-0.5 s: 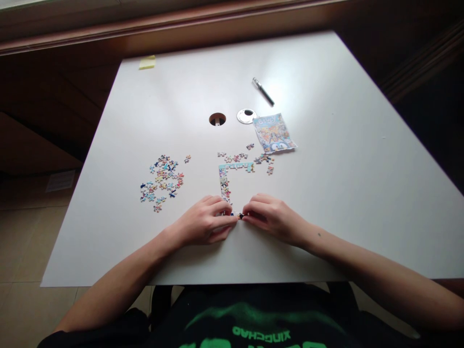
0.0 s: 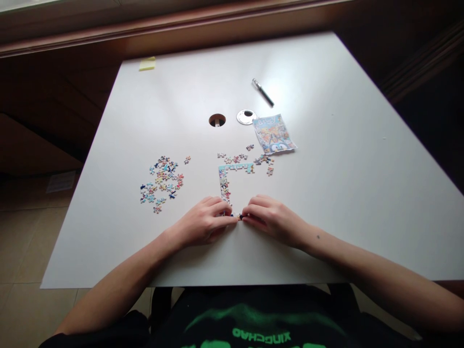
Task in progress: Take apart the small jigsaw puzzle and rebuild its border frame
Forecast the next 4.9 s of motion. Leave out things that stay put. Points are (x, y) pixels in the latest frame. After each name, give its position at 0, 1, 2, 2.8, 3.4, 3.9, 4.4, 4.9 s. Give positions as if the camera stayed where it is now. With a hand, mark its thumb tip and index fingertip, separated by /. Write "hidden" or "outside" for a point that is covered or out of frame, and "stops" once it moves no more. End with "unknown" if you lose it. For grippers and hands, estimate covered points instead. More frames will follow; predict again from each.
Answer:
right hand: (246, 218)/(244, 220) (250, 214)/(251, 218) (250, 212)/(252, 216) (252, 215)/(250, 216) (253, 215)/(251, 216) (252, 215)/(251, 216) (253, 215)/(251, 216) (277, 162)/(275, 163)

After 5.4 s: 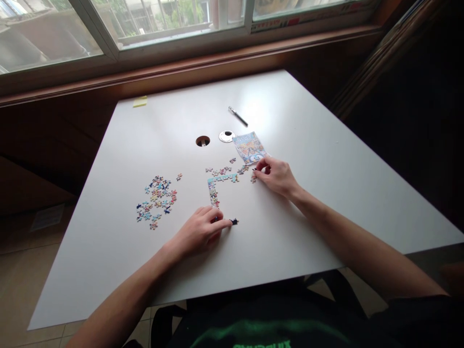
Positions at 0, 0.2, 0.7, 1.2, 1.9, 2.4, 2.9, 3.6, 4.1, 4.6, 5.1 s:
orange and navy puzzle piece: (254, 170) (253, 174) (244, 213) (242, 216) stops
left hand: (216, 228)/(231, 225) (217, 228)/(231, 225) (217, 228)/(231, 225) (218, 228)/(232, 224) (217, 228)/(232, 224) (218, 228)/(232, 224) (218, 228)/(231, 224) (217, 228)/(231, 224) (234, 235)/(241, 227) stops
right hand: (257, 171)/(255, 168) (256, 178)/(252, 176) (247, 213)/(246, 216) (250, 217)/(240, 215) (246, 222)/(239, 218) (245, 221)/(240, 218) (242, 219)/(243, 222) (243, 220)/(245, 224) (243, 218)/(247, 221) (251, 222)/(247, 223) (252, 224)/(247, 224)

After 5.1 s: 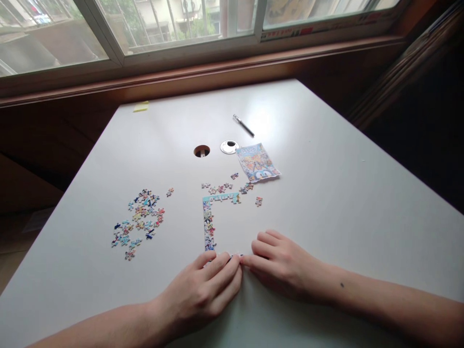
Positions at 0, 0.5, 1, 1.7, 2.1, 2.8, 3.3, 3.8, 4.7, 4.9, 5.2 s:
left hand: (228, 283)/(241, 270) (208, 245)/(212, 223) (213, 258)/(210, 208) (216, 260)/(212, 208) stops
right hand: (255, 267)/(248, 265) (255, 267)/(244, 264) (256, 267)/(244, 264) (257, 263)/(254, 266) (256, 268)/(267, 273) stops

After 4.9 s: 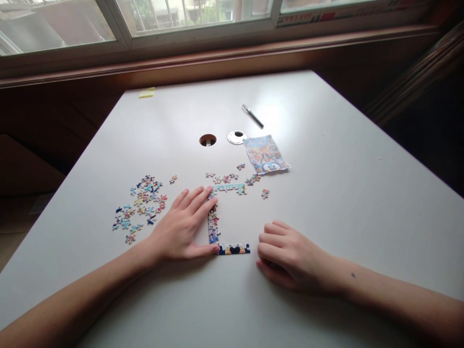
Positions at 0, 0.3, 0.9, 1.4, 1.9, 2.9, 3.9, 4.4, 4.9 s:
navy and red corner puzzle piece: (241, 166) (241, 166) (235, 166) (235, 164) (242, 176) (254, 243) (252, 249) stops
right hand: (261, 260)/(273, 266) (261, 260)/(274, 267) (235, 163)/(245, 162) (240, 166)/(235, 164) (243, 176)/(240, 176) (263, 246)/(254, 244) (261, 253)/(255, 255) stops

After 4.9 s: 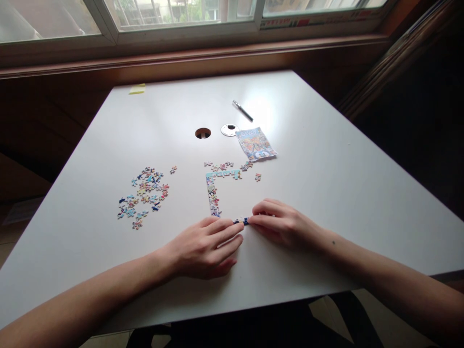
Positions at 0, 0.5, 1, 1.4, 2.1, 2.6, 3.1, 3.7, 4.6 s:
pink and blue puzzle piece: (223, 166) (223, 166) (223, 166) (223, 166) (223, 166) (223, 166) (222, 168) (223, 163) (248, 212)
right hand: (258, 226)/(250, 225) (260, 223)/(252, 221) (256, 219)/(252, 218) (258, 219)/(255, 220) (257, 218)/(255, 220) (257, 193)/(256, 196) (222, 167)/(228, 167) (226, 164)/(222, 163) (254, 210)/(246, 214)

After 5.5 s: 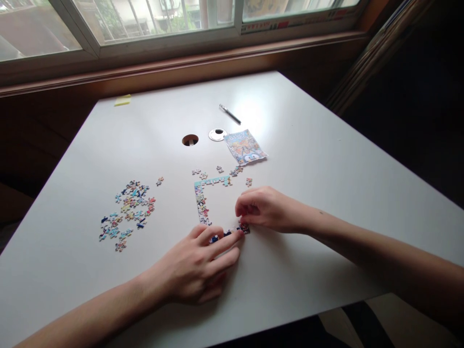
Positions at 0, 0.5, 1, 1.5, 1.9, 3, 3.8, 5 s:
multicolored edge puzzle piece: (196, 172) (196, 172) (196, 172) (196, 172) (196, 172) (191, 171) (234, 195) (238, 216)
right hand: (244, 219)/(240, 220) (244, 224)/(242, 226) (245, 224)/(238, 221) (244, 222)/(238, 211) (244, 222)/(238, 213) (197, 170)/(190, 173) (234, 196)/(236, 195) (243, 213)/(241, 216)

